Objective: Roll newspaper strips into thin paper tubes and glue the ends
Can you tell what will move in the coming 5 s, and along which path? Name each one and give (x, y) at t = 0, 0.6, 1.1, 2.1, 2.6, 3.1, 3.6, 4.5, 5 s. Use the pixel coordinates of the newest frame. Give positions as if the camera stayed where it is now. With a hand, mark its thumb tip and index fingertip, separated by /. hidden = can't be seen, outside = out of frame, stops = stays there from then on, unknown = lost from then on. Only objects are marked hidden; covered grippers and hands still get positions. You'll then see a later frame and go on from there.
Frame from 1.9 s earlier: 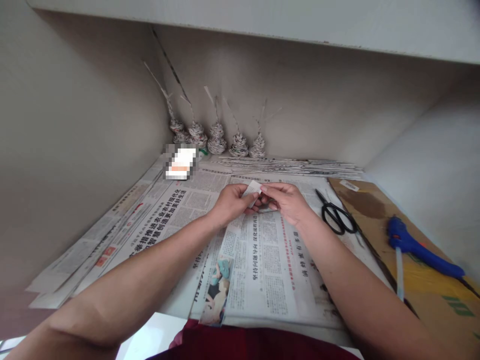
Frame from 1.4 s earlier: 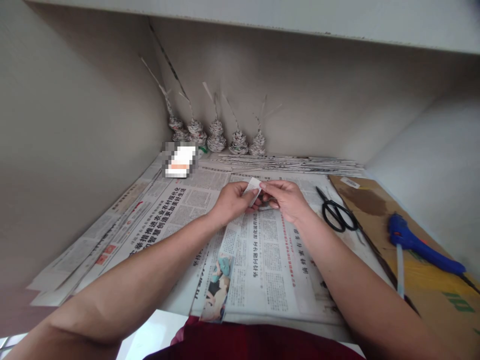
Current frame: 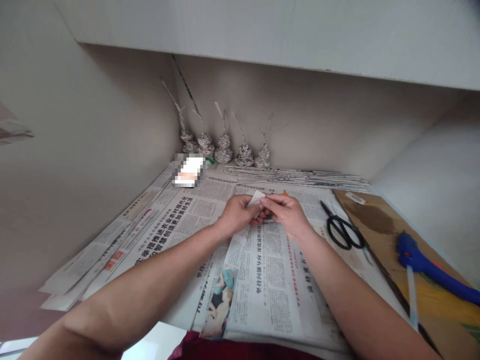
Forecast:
newspaper strip / thin paper tube: (230, 265) (231, 262) (232, 263) (234, 263) (234, 264) (236, 262) (236, 262) (238, 260) (242, 258)
left hand: (267, 204)/(265, 209) (269, 206)/(267, 212) (271, 207)/(267, 216) (275, 211)/(274, 218) (274, 212)/(273, 221) (277, 217)/(276, 222) (277, 214)/(278, 222) (279, 215)/(279, 225) (279, 217)/(279, 226)
right hand: (262, 199)/(261, 202) (262, 197)/(263, 202) (263, 196)/(265, 202) (262, 198)/(262, 203) (263, 198)/(268, 205) (264, 200)/(269, 204) (267, 197)/(269, 204) (266, 199)/(271, 207) (268, 199)/(267, 206)

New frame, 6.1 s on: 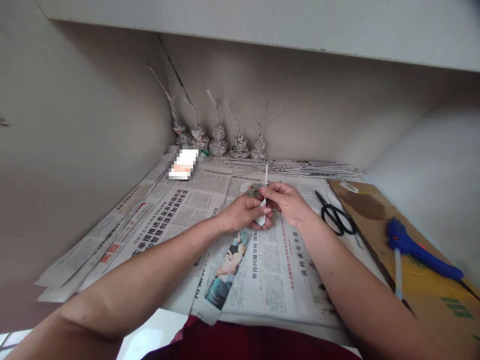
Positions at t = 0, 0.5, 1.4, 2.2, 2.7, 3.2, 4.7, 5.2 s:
right hand: (263, 190)/(264, 196) (262, 193)/(261, 197) (265, 190)/(264, 195) (264, 191)/(261, 194) (263, 193)/(265, 199) (265, 189)/(270, 197) (263, 194)/(258, 197) (268, 183)/(260, 186)

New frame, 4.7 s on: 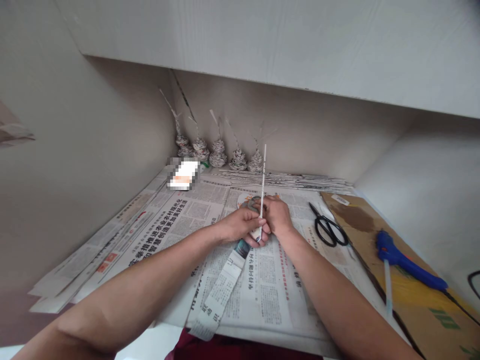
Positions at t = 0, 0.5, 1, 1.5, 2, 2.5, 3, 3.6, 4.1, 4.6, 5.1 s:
newspaper strip / thin paper tube: (244, 247) (244, 246) (258, 234) (260, 234) (260, 232) (262, 224) (262, 220) stops
right hand: (259, 205)/(254, 207) (264, 195)/(256, 197) (263, 197)/(264, 201) (264, 197)/(262, 201) (263, 200)/(264, 204) (267, 198)/(262, 201) (263, 202)/(262, 204) (263, 201)/(259, 203) (264, 200)/(260, 202) (265, 202)/(259, 204) (264, 205)/(257, 206)

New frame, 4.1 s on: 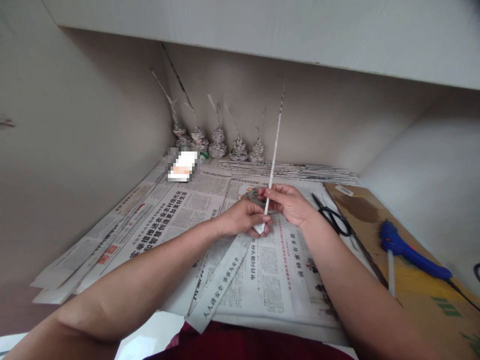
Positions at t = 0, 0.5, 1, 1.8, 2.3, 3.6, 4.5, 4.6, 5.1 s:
newspaper strip / thin paper tube: (266, 209) (267, 208) (266, 207) (266, 202) (266, 203) (266, 203) (268, 198) (268, 197) (273, 180)
right hand: (267, 191)/(263, 193) (267, 193)/(262, 195) (266, 196)/(259, 197) (265, 191)/(260, 189) (257, 191)/(260, 198) (267, 187)/(263, 189) (267, 188)/(262, 191) (266, 190)/(263, 193) (269, 187)/(267, 191)

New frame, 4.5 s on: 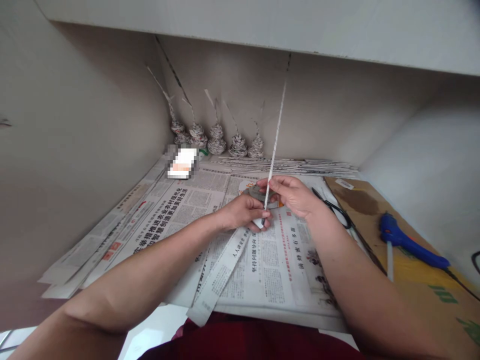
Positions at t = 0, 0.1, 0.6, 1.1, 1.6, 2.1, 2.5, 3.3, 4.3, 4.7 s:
newspaper strip / thin paper tube: (267, 193) (268, 192) (272, 174) (274, 160) (280, 149) (282, 142) (288, 140) (290, 142) (301, 143) (315, 142)
left hand: (274, 215)/(272, 221) (275, 216)/(273, 221) (275, 216)/(273, 222) (276, 216)/(272, 222) (274, 215)/(273, 220) (274, 217)/(273, 220) (273, 216)/(271, 219) (271, 217)/(271, 218) (268, 218)/(270, 215) (259, 206)/(262, 201)
right hand: (266, 183)/(262, 186) (266, 184)/(262, 188) (269, 181)/(266, 186) (268, 183)/(263, 185) (270, 180)/(266, 183) (268, 181)/(266, 183) (271, 178)/(269, 181) (272, 179)/(266, 182) (277, 173)/(275, 179) (278, 172)/(279, 177)

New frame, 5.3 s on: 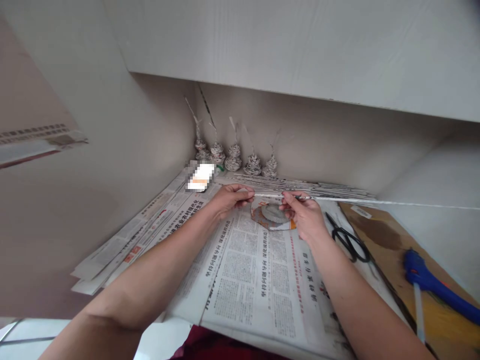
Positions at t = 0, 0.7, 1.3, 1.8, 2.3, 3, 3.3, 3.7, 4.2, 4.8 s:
newspaper strip / thin paper tube: (349, 200) (336, 225) (317, 224) (282, 262) (283, 262) (283, 254) (279, 272) (282, 272) (278, 270) (271, 265)
left hand: (255, 193)/(252, 191) (241, 181)/(243, 182) (216, 176)/(219, 177) (216, 173)/(213, 177) (217, 175)/(217, 179) (215, 172)/(217, 176) (219, 171)/(218, 176) (221, 174)/(220, 178) stops
right hand: (285, 194)/(287, 195) (273, 198)/(271, 198) (315, 241)/(317, 220) (300, 282)/(302, 303) (292, 271)/(294, 281) (291, 268)/(293, 274) (288, 277)/(288, 303) (280, 255)/(269, 273) (274, 258)/(271, 272) (272, 261)/(278, 282)

